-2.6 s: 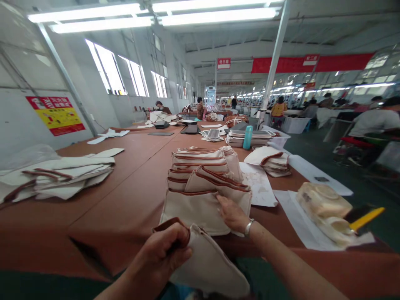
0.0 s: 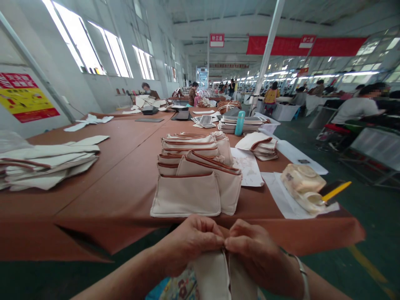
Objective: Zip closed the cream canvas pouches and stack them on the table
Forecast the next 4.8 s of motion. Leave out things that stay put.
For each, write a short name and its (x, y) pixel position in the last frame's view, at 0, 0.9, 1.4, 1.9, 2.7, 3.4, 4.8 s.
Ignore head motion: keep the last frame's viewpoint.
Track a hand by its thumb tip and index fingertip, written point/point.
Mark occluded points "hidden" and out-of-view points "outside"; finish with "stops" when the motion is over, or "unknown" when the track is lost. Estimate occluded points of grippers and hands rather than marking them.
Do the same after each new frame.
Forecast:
cream canvas pouch with brown trim: (224, 275) (236, 276) (239, 277) (237, 276) (239, 283) (238, 286) (203, 278)
left hand: (229, 245)/(223, 251) (232, 272)/(233, 260) (217, 252)/(222, 253) (217, 246)/(218, 255) (217, 261)/(223, 266) (243, 261)/(221, 270) (202, 280)/(193, 267)
right hand: (233, 244)/(229, 254) (238, 246)/(243, 262) (240, 244)/(234, 252) (236, 244)/(228, 251) (238, 252)/(238, 264) (237, 257)/(244, 271) (233, 244)/(222, 231)

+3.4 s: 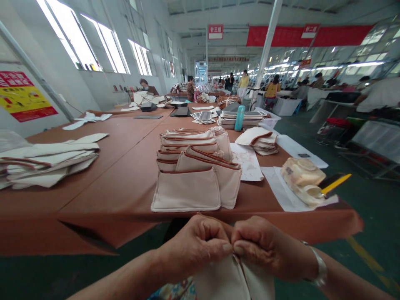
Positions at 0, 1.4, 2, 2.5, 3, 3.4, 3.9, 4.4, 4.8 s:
cream canvas pouch with brown trim: (234, 275) (201, 268) (206, 264) (214, 250) (217, 250) (220, 256) (221, 259) (222, 261) (220, 265)
left hand: (238, 251)/(218, 260) (200, 270)/(190, 258) (205, 255)/(201, 237) (211, 228)/(209, 230) (208, 225)/(207, 233) (206, 223)/(208, 231) (204, 227)/(208, 233) (210, 232)/(214, 233) (212, 232)/(212, 238)
right hand: (234, 247)/(240, 260) (230, 235)/(220, 223) (212, 239)/(215, 239) (215, 215)/(217, 228) (211, 222)/(217, 227) (213, 225)/(215, 233) (213, 233)/(216, 239) (216, 234)/(222, 238) (218, 240)/(226, 245)

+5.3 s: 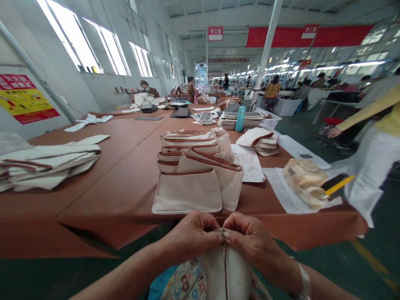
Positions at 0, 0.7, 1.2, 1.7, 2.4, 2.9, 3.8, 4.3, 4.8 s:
cream canvas pouch with brown trim: (226, 268) (226, 277) (232, 276) (229, 274) (234, 268) (230, 251) (266, 142) (272, 148) (272, 148)
cream canvas pouch with brown trim: (188, 192) (188, 192) (188, 192) (188, 192) (188, 192) (188, 192) (184, 191) (179, 243) (188, 270)
left hand: (228, 238)/(220, 245) (223, 248)/(224, 249) (238, 245)/(222, 253) (237, 245)/(225, 254) (235, 240)/(216, 254) (230, 221)/(216, 241) (208, 176)/(208, 175) (198, 218)/(197, 224) (208, 237)/(208, 246)
right hand: (223, 234)/(227, 239) (233, 249)/(227, 257) (242, 228)/(237, 247) (238, 239)/(241, 255) (239, 246)/(247, 260) (242, 229)/(233, 211) (244, 162)/(242, 162) (210, 183)/(210, 178) (215, 246)/(211, 242)

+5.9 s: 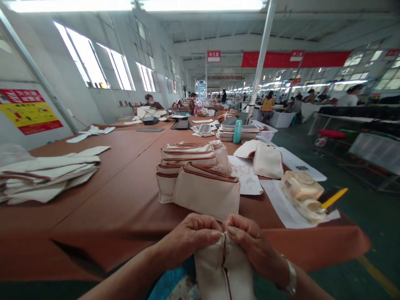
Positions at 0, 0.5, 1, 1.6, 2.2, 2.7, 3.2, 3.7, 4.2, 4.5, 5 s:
cream canvas pouch with brown trim: (223, 268) (221, 268) (223, 272) (222, 275) (224, 287) outside (229, 295) (228, 288) (233, 280) (218, 286) (204, 285)
left hand: (224, 238)/(221, 245) (223, 239)/(219, 245) (223, 240)/(219, 244) (225, 251)/(220, 252) (223, 262)/(220, 265) (233, 265)/(221, 277) (228, 265)/(223, 273) (225, 283)/(224, 272) (208, 276)/(195, 276) (227, 275)/(201, 264) (178, 286)/(183, 268)
right hand: (227, 226)/(232, 238) (225, 229)/(227, 241) (223, 237)/(228, 242) (223, 235)/(228, 246) (226, 251)/(228, 260) (241, 278)/(236, 284) (231, 260)/(247, 271) (232, 253)/(240, 263) (245, 236)/(254, 250) (234, 237)/(222, 231) (229, 242)/(244, 250)

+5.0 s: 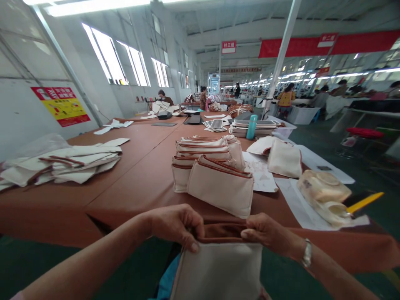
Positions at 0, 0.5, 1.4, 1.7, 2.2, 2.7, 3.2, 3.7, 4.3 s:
cream canvas pouch with brown trim: (219, 265) (223, 270) (225, 261) (229, 261) (230, 259) (237, 264) (235, 267) (241, 270) (247, 265)
left hand: (198, 260)/(201, 247) (212, 267)/(215, 249) (235, 237)/(232, 248) (233, 237)/(229, 248) (235, 235)/(229, 248) (226, 236)/(222, 244) (242, 232)/(229, 245) (243, 247)/(232, 254) (240, 258)/(233, 233)
right hand: (245, 230)/(258, 240) (225, 256)/(232, 247) (238, 237)/(235, 240) (242, 233)/(238, 238) (238, 227)/(241, 240) (233, 235)/(237, 237) (248, 243)/(243, 250) (246, 235)/(249, 257) (249, 236)/(250, 249)

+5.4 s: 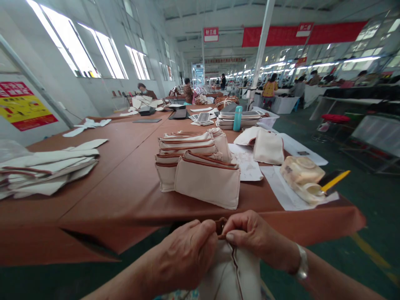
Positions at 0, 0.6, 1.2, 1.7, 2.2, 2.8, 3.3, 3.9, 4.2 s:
cream canvas pouch with brown trim: (230, 270) (225, 273) (209, 229) (266, 118) (264, 135) stops
cream canvas pouch with brown trim: (208, 181) (208, 181) (208, 181) (208, 181) (204, 183) (206, 210) (197, 251) (208, 266) (212, 263)
left hand: (208, 245)/(214, 248) (227, 242)/(209, 253) unknown
right hand: (225, 238)/(225, 243) (224, 241)/(230, 249) (225, 254)/(223, 245) (275, 138)/(273, 139) (245, 174)/(245, 174) (216, 169)/(216, 168) (208, 218)/(196, 208) (213, 245)/(220, 241) (216, 237)/(217, 237)

